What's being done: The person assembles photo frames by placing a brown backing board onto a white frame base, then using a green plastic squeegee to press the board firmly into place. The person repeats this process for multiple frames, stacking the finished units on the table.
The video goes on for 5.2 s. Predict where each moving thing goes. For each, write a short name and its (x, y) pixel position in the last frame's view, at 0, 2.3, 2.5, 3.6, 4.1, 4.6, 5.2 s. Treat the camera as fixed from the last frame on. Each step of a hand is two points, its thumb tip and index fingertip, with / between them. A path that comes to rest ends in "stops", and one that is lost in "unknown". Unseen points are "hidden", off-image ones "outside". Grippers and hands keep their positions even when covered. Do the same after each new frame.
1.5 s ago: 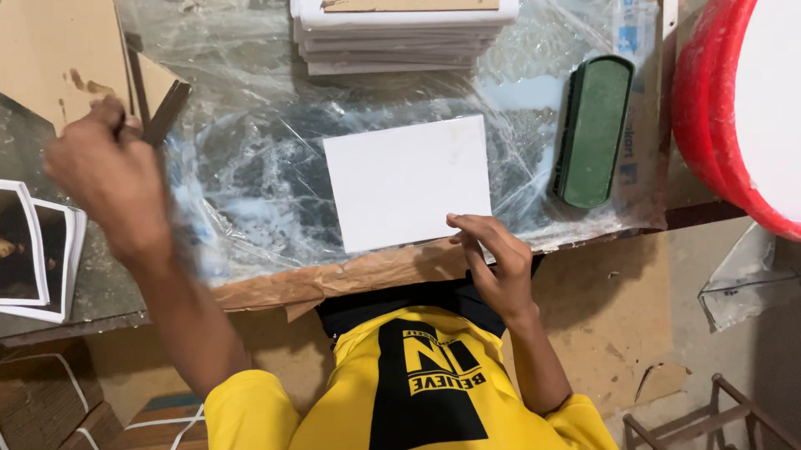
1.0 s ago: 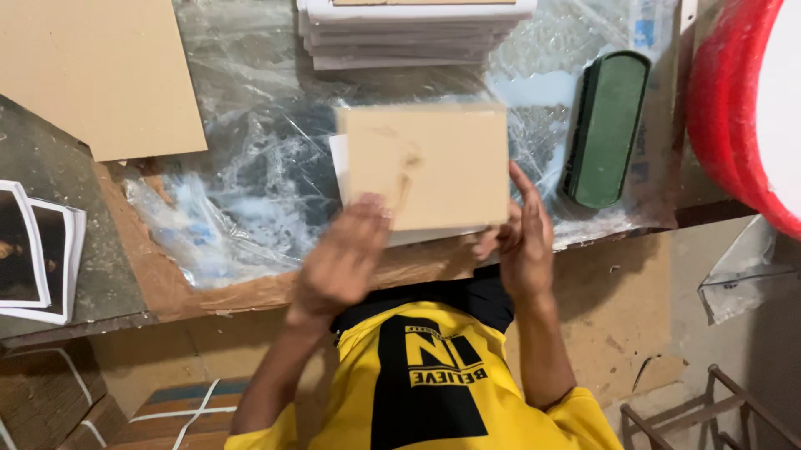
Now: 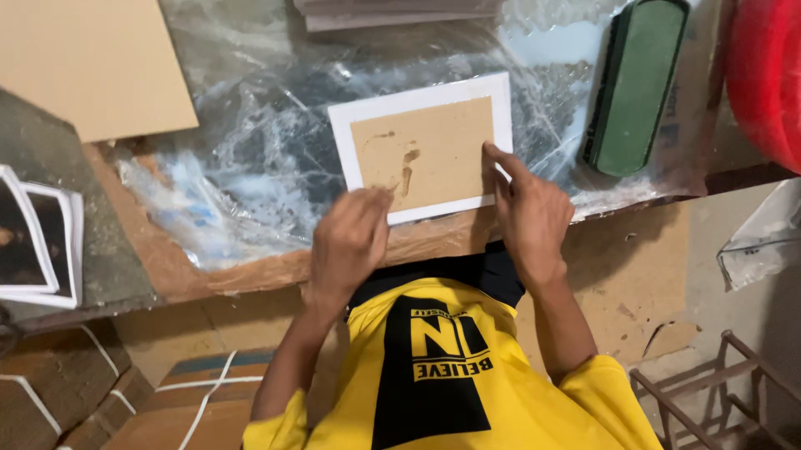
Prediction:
green plastic brush: (638, 87) (638, 87) (627, 97) (422, 96) (634, 109) stops
brown backing board: (94, 63) (94, 63) (94, 63) (94, 63) (331, 64) (431, 157) (433, 155)
left hand: (382, 205)/(386, 183) (338, 109)/(266, 23) (374, 210)/(355, 142) (423, 249)/(417, 220) (284, 163)/(274, 140) (397, 219)/(413, 187) (395, 218)/(417, 186)
right hand: (491, 177)/(492, 145) (582, 167)/(635, 134) (575, 128)/(632, 87) (422, 174)/(433, 109) (525, 203)/(533, 168) (499, 188)/(501, 154) (509, 191)/(503, 156)

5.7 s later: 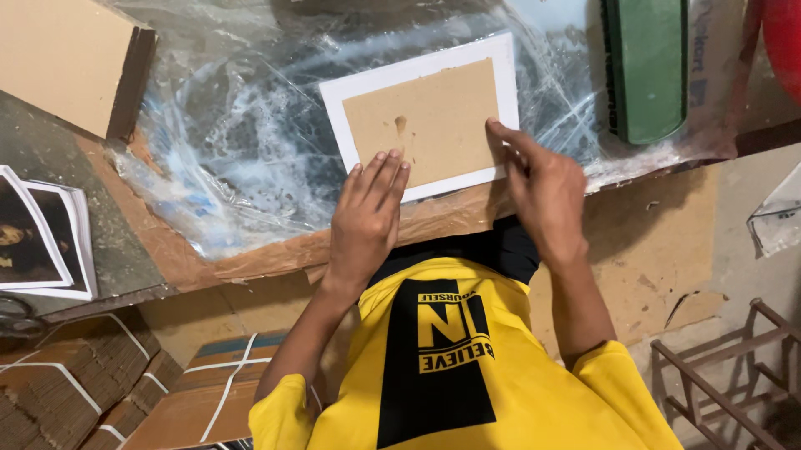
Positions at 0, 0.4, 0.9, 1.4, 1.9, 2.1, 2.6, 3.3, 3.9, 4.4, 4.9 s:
brown backing board: (424, 125) (427, 130) (431, 135) (431, 133) (432, 131) (434, 131) (435, 131) (435, 145) stops
white sheet: (421, 121) (423, 123) (423, 128) (422, 128) (424, 126) (423, 125) (425, 122) (432, 133) stops
left hand: (398, 193)/(408, 161) (360, 168)/(318, 126) (373, 170)/(336, 122) (370, 174)/(330, 132) (371, 173)/(333, 129) (372, 174)/(338, 131) (376, 175)/(345, 131) (374, 127)/(334, 90) (372, 128)/(330, 95) (373, 126)/(340, 105) (373, 122)/(331, 87)
right hand: (511, 156)/(500, 119) (519, 150)/(539, 110) (511, 161)/(525, 119) (504, 171)/(525, 124) (500, 175)/(522, 129) (498, 175)/(523, 127) (497, 174)/(527, 123) (446, 184)/(456, 141) stops

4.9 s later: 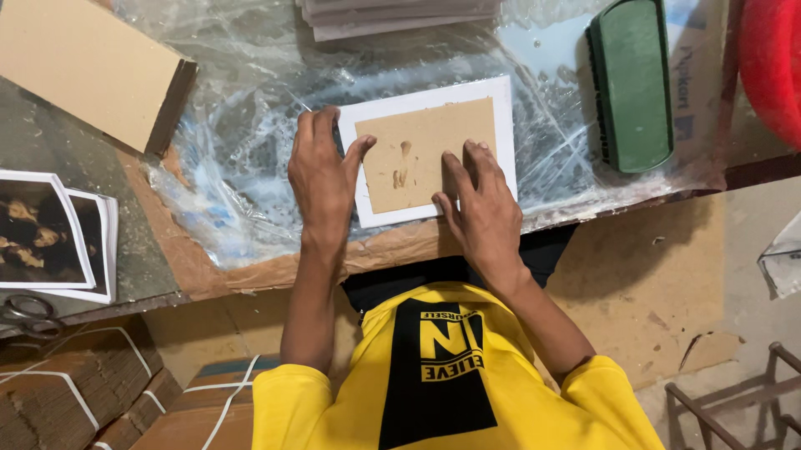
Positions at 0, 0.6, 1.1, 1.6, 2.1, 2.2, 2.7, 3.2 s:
left hand: (372, 140)/(335, 109) (373, 142)/(343, 122) (376, 143)/(343, 111) (376, 140)/(343, 111) (373, 144)/(348, 125) (369, 162)/(356, 142) (354, 228)/(365, 212) (347, 227)/(363, 214)

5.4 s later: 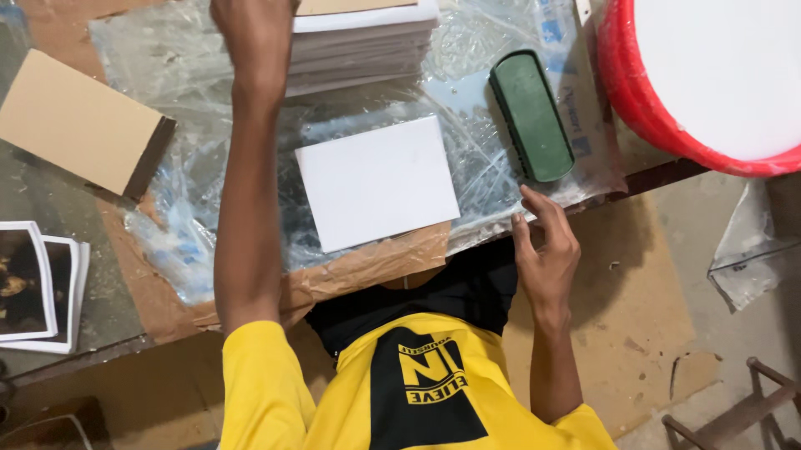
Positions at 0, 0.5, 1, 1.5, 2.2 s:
green plastic brush: (532, 116) (565, 119) (454, 121) (348, 176) (349, 196)
brown backing board: (357, 5) (318, 6) (318, 6) hidden hidden
white sheet: (365, 15) (322, 16) (322, 16) hidden hidden
left hand: outside (333, 234)/(303, 173) (333, 239)/(306, 186) (336, 236)/(316, 194) (492, 264)/(486, 226)
right hand: (518, 216)/(526, 189) (535, 159)/(577, 105) (454, 165)/(470, 114) (345, 225)/(355, 159) (338, 236)/(360, 160)

